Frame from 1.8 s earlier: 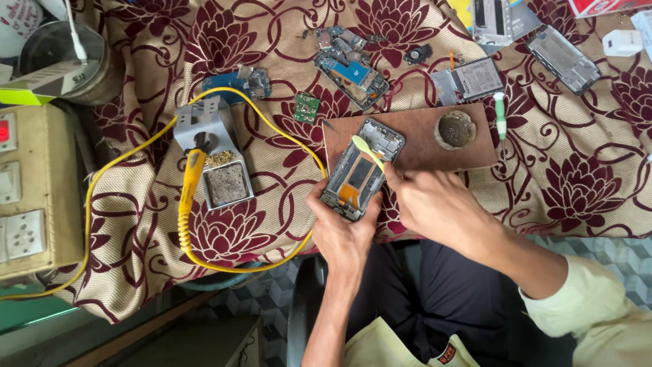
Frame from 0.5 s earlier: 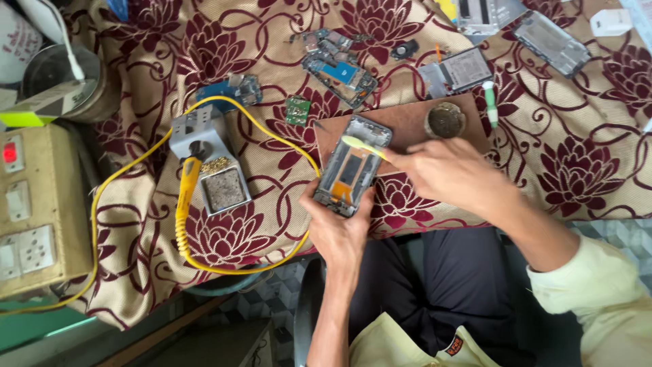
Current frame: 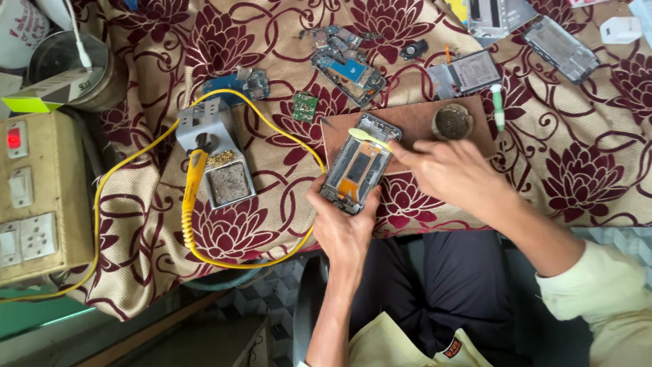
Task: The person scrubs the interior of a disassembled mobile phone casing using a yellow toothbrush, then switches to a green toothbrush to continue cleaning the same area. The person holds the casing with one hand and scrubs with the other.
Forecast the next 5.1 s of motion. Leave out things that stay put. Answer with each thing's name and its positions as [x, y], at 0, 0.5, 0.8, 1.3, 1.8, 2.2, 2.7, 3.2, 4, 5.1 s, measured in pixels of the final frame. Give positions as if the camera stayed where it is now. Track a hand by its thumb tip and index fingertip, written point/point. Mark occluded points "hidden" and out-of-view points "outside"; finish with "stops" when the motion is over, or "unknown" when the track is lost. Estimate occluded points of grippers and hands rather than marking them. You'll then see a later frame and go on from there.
phone casing with orange flex cable: [361, 164] [366, 163] [368, 167] [375, 164] [370, 165] [369, 168] [366, 159] [368, 164] [369, 164] [363, 162]
yellow toothbrush with pale green head: [386, 147] [411, 162] [414, 165] [405, 185] [414, 155] [410, 168] [405, 146] [411, 145] [404, 155] [396, 176]
left hand: [379, 188]/[325, 176] [380, 191]/[325, 178] [384, 193]/[330, 180] [387, 194]/[344, 188] [385, 195]/[338, 188] [385, 193]/[336, 188] [384, 191]/[334, 185] [384, 191]/[335, 186] [383, 192]/[342, 191] [381, 189]/[328, 179]
right hand: [430, 171]/[400, 141] [437, 185]/[417, 154] [442, 204]/[429, 161] [424, 219]/[420, 185] [419, 205]/[418, 165] [423, 204]/[425, 159] [411, 197]/[414, 158] [414, 199]/[415, 155] [416, 207]/[415, 172] [420, 199]/[411, 158]

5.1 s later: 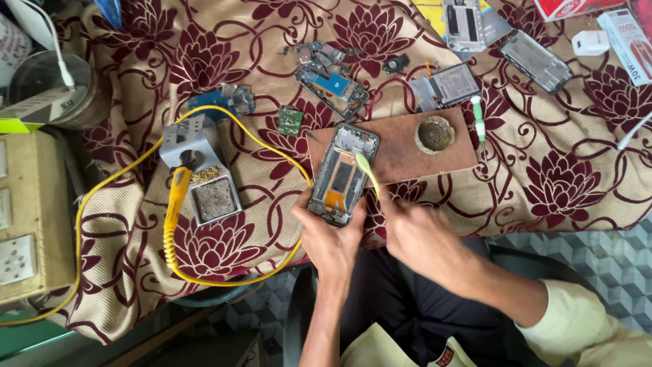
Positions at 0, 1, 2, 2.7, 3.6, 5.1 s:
phone casing with orange flex cable: [343, 175] [350, 168] [356, 168] [357, 172] [364, 162] [365, 162]
yellow toothbrush with pale green head: [376, 188] [387, 185] [375, 216] [349, 216] [358, 181] [376, 177]
left hand: [362, 201]/[310, 193] [359, 211]/[311, 176] [356, 215]/[316, 175] [361, 219]/[318, 178] [362, 206]/[309, 178] [362, 208]/[313, 177]
right hand: [400, 209]/[390, 169] [428, 207]/[397, 182] [396, 232]/[381, 221] [369, 231]/[356, 218] [384, 183]/[379, 175] [393, 193]/[387, 182]

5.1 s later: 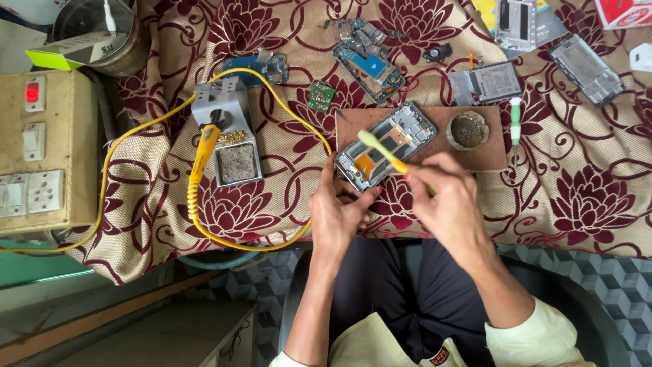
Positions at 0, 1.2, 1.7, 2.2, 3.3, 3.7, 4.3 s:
yellow toothbrush with pale green head: [395, 162] [409, 154] [440, 139] [409, 118] [414, 121] [429, 117] [425, 120]
right hand: [411, 181]/[406, 170] [421, 172]/[416, 164] [462, 149]/[455, 138] [434, 115]/[423, 111] [437, 119]/[418, 112] [447, 117]/[429, 112] [442, 118]/[427, 114]

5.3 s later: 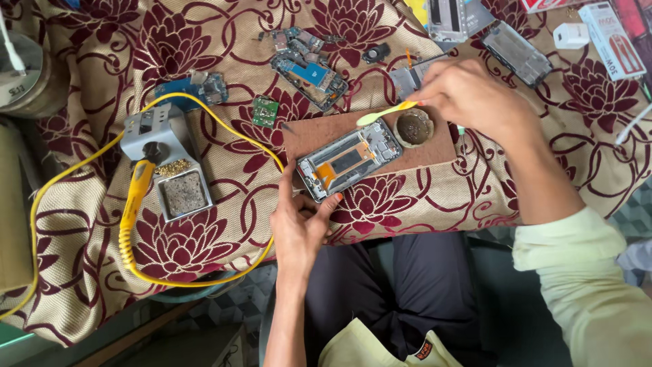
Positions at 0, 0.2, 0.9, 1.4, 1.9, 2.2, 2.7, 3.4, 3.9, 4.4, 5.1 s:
phone casing with orange flex cable: [348, 160] [349, 161] [347, 161] [349, 157] [348, 155] [346, 156] [338, 163] [334, 156] [344, 160] [338, 159] [336, 151]
yellow toothbrush with pale green head: [402, 106] [386, 115] [387, 121] [346, 190] [343, 207] [342, 207] [332, 197] [330, 181] [333, 208] [324, 192] [341, 207]
left hand: [338, 198]/[290, 163] [339, 199]/[290, 163] [339, 198]/[289, 164] [341, 199]/[296, 174] [342, 200]/[296, 174] [342, 201]/[294, 175] [339, 205]/[287, 168] [340, 202]/[289, 171] [340, 207]/[287, 160] [333, 208]/[291, 171] [329, 203]/[282, 167]
right hand: [426, 103]/[406, 98] [416, 113]/[391, 107] [415, 123]/[398, 116] [361, 204]/[352, 193] [351, 218]/[344, 207] [353, 222]/[346, 212] [352, 214]/[345, 207] [356, 210]/[343, 191] [356, 226]/[341, 209] [352, 224]/[338, 199] [380, 223]/[375, 224]

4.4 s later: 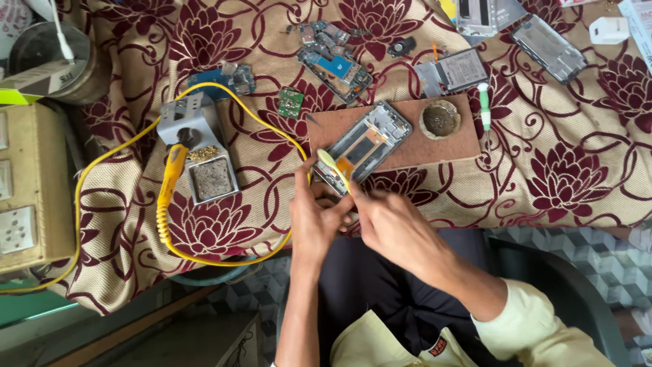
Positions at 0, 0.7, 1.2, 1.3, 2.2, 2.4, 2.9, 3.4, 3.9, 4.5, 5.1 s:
yellow toothbrush with pale green head: [345, 180] [361, 196] [382, 192] [370, 198] [364, 190] [346, 184] [347, 186] [355, 198] [358, 195] [351, 180] [348, 191]
right hand: [371, 213]/[359, 188] [399, 215]/[394, 215] [409, 214]/[394, 213] [410, 210]/[397, 207] [389, 204]/[373, 189] [371, 210]/[360, 190] [372, 213]/[357, 186] [374, 216]/[361, 190] [370, 209]/[362, 189] [369, 200]/[362, 183] [370, 217]/[353, 191]

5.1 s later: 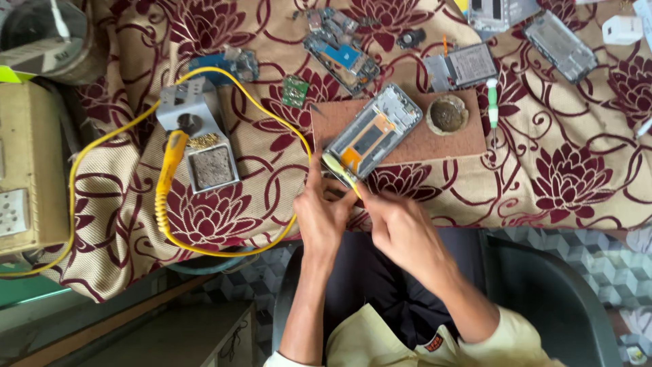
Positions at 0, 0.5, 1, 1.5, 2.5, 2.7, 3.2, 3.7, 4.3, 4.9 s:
phone casing with orange flex cable: [372, 135] [371, 135] [368, 137] [370, 136] [371, 138] [372, 137] [377, 141] [373, 132] [357, 129] [375, 133]
yellow toothbrush with pale green head: [354, 186] [355, 184] [347, 180] [355, 169] [360, 175] [360, 172] [366, 179] [453, 156] [451, 157] [379, 175]
left hand: [357, 191]/[316, 149] [356, 192]/[313, 151] [357, 189]/[312, 151] [357, 190]/[316, 149] [362, 191]/[319, 152] [362, 191]/[322, 154] [365, 193]/[326, 155] [358, 185]/[316, 145] [361, 181]/[311, 149] [369, 183]/[319, 146]
right hand: [375, 213]/[359, 185] [386, 204]/[363, 178] [381, 216]/[360, 178] [392, 203]/[364, 164] [394, 206]/[368, 176] [389, 207]/[371, 194] [390, 204]/[389, 204] [448, 171]/[426, 163] [449, 163]/[418, 178] [401, 185]/[389, 163]

